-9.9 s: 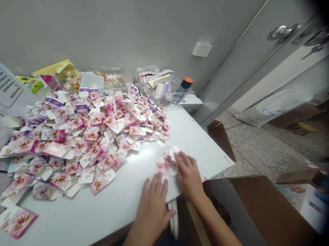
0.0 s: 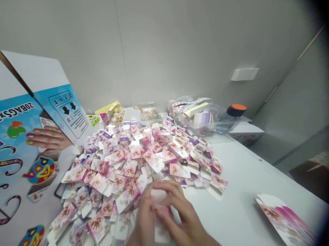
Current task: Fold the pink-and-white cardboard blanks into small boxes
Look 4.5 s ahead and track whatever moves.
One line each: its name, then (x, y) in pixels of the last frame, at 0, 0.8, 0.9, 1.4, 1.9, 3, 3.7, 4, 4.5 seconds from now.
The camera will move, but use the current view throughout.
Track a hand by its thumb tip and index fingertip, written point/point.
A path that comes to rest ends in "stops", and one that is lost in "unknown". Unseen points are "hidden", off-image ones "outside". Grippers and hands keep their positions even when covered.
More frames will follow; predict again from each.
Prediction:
pink-and-white cardboard box blank: (160, 213) (160, 215) (162, 214) (161, 205) hidden hidden hidden hidden hidden
heap of small folded pink-and-white boxes: (139, 167) (139, 167) (139, 167) (139, 167) (136, 165) (138, 157) (137, 156) (137, 155) (140, 156)
left hand: (155, 193)/(165, 190) (141, 189)/(162, 179) (142, 191)/(162, 178) (161, 227)/(156, 195) (171, 216)/(164, 193) (160, 178)/(159, 161) (173, 167)/(169, 149) (174, 154)/(170, 141) (178, 167)/(177, 166)
right hand: (162, 212)/(159, 209) (161, 211)/(164, 215) (162, 212)/(163, 213) (186, 182)/(179, 174) (174, 182)/(172, 170) (173, 171)/(179, 154) (183, 162)/(189, 149) (185, 160)/(193, 148) (182, 162)/(186, 151)

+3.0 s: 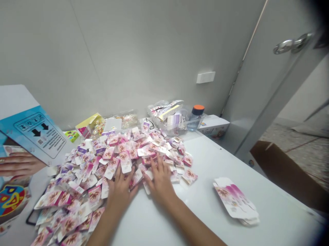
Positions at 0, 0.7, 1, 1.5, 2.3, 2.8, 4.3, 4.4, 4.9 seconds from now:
stack of flat pink-and-white cardboard blanks: (235, 200) (235, 200) (235, 200) (235, 200) (235, 200) (231, 199) (203, 197) stops
heap of small folded pink-and-white boxes: (116, 167) (114, 167) (113, 166) (115, 166) (104, 172) stops
pink-and-white cardboard box blank: hidden hidden hidden hidden hidden (228, 194) (144, 190) (144, 191) (141, 196)
left hand: (136, 183)/(134, 168) (147, 171)/(143, 155) (146, 159)/(144, 148) (147, 170)/(148, 169) (173, 206)/(176, 200) (176, 208)/(178, 212) (137, 177)/(150, 182) (140, 176)/(150, 188) (136, 176)/(145, 179)
right hand: (146, 174)/(150, 159) (155, 164)/(160, 152) (157, 163)/(163, 151) (154, 165)/(158, 154) (209, 176)/(216, 172) (218, 194)/(232, 193) (140, 186)/(142, 187) (142, 187)/(144, 189) (139, 185)/(138, 183)

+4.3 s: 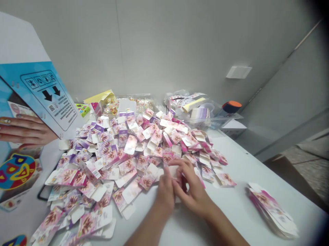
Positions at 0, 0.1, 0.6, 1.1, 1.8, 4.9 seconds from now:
pink-and-white cardboard box blank: (176, 183) (177, 185) (173, 189) (174, 189) hidden hidden
left hand: (165, 167)/(176, 174) (170, 167)/(178, 181) (164, 166)/(174, 171) (157, 165)/(178, 165) (177, 194)/(166, 177) unknown
right hand: (174, 179)/(178, 180) (176, 180)/(180, 183) (171, 177)/(169, 174) (173, 177)/(175, 182) (189, 165)/(188, 150) (175, 178)/(169, 165)

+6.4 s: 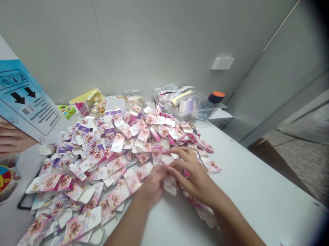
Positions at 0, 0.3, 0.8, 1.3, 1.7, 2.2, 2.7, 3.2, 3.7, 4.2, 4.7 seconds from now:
stack of flat pink-and-white cardboard blanks: (200, 207) (200, 207) (200, 207) (200, 207) (200, 207) (199, 201) (186, 207) (186, 207) (186, 207) (186, 207) hidden
pink-and-white cardboard box blank: (169, 176) (166, 174) (162, 180) (163, 178) (163, 171) hidden hidden hidden hidden hidden hidden
pink-and-white cardboard box blank: hidden hidden hidden hidden hidden (200, 195) (200, 191) (158, 172) (138, 168) (130, 161) (128, 165)
left hand: (167, 164)/(175, 175) (161, 160)/(170, 166) (148, 156)/(173, 161) (149, 157)/(169, 165) (159, 180)/(156, 168) (175, 178)/(178, 189) (167, 173)/(175, 184) (152, 157)/(166, 161) (129, 139)/(153, 147) (122, 144)/(125, 151) (104, 133)/(135, 138)
right hand: (172, 168)/(172, 174) (167, 168)/(168, 165) (161, 171)/(157, 172) (162, 176)/(160, 176) (180, 153)/(183, 140) (205, 213)/(208, 206) (206, 208)/(209, 195) (155, 187)/(155, 174) (139, 158)/(143, 164) (132, 154)/(134, 147) (125, 149)/(126, 150)

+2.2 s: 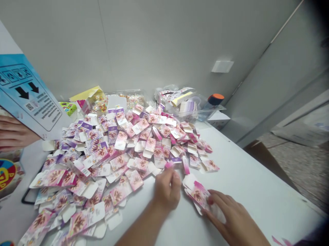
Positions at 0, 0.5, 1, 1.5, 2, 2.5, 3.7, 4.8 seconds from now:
stack of flat pink-and-white cardboard blanks: (200, 197) (191, 201) (191, 201) (191, 201) (191, 201) hidden (182, 220) (169, 215)
pink-and-white cardboard box blank: (199, 193) (200, 188) (161, 169) (143, 165) (137, 158) (135, 161) hidden hidden
left hand: (177, 175)/(179, 186) (170, 170)/(177, 182) (156, 154)/(168, 159) (135, 137)/(157, 145) (130, 141)/(133, 148) (113, 130)/(140, 136) (136, 137)/(122, 127) (130, 135)/(120, 128)
right hand: (205, 209)/(207, 203) (206, 204)/(209, 192) (158, 184)/(158, 172) (145, 155)/(150, 161) (140, 150)/(142, 144) (133, 146)/(133, 147) (185, 228)/(186, 218) (170, 213)/(172, 204)

